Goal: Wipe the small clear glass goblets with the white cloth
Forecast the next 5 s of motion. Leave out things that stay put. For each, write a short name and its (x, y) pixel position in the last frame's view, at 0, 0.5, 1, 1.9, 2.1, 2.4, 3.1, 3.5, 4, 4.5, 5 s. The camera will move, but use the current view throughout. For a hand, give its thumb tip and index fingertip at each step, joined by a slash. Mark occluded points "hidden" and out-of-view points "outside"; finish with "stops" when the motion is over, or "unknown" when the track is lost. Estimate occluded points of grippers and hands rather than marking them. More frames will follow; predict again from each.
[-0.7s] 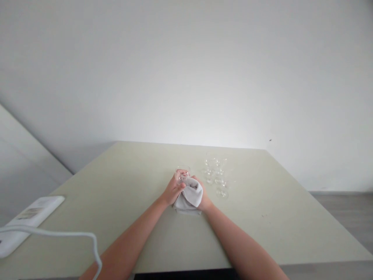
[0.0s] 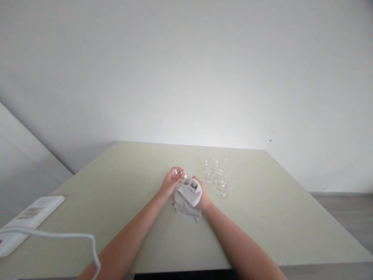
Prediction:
white cloth: (189, 199) (187, 202) (188, 203) (189, 204) (187, 203) (187, 207) (182, 201) (182, 202) (182, 202) (181, 209) (183, 226)
small clear glass goblet: (184, 177) (185, 178) (186, 179) (186, 177) (186, 179) (185, 179) (179, 172) (179, 172) (177, 170) (173, 170) (189, 184)
left hand: (181, 175)/(183, 170) (181, 176)/(184, 169) (180, 176)/(184, 170) (181, 176)/(183, 170) (181, 176)/(183, 170) (181, 179)/(185, 171) (177, 172)/(176, 162) (178, 173)/(175, 162) (176, 172)/(172, 161) (172, 168)/(169, 159) (190, 185)/(191, 170)
right hand: (184, 191)/(190, 188) (183, 192)/(186, 189) (183, 192)/(186, 190) (183, 192)/(187, 192) (182, 192)/(187, 192) (183, 194)/(184, 195) (186, 183)/(184, 183) (185, 184)/(183, 184) (185, 185)/(182, 185) (179, 195)/(177, 197) (175, 222)/(174, 225)

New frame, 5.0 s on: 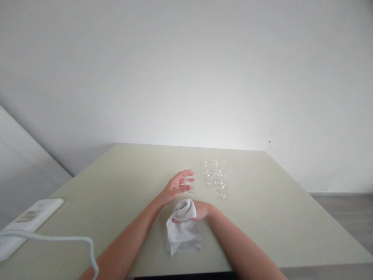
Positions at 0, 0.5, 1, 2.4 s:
white cloth: (183, 228) (182, 233) hidden (183, 242)
small clear glass goblet: (189, 185) (193, 190) (201, 189) (211, 190)
left hand: (190, 187)/(191, 172) (196, 200)/(198, 192) (198, 206)/(200, 202) (198, 203)/(204, 195)

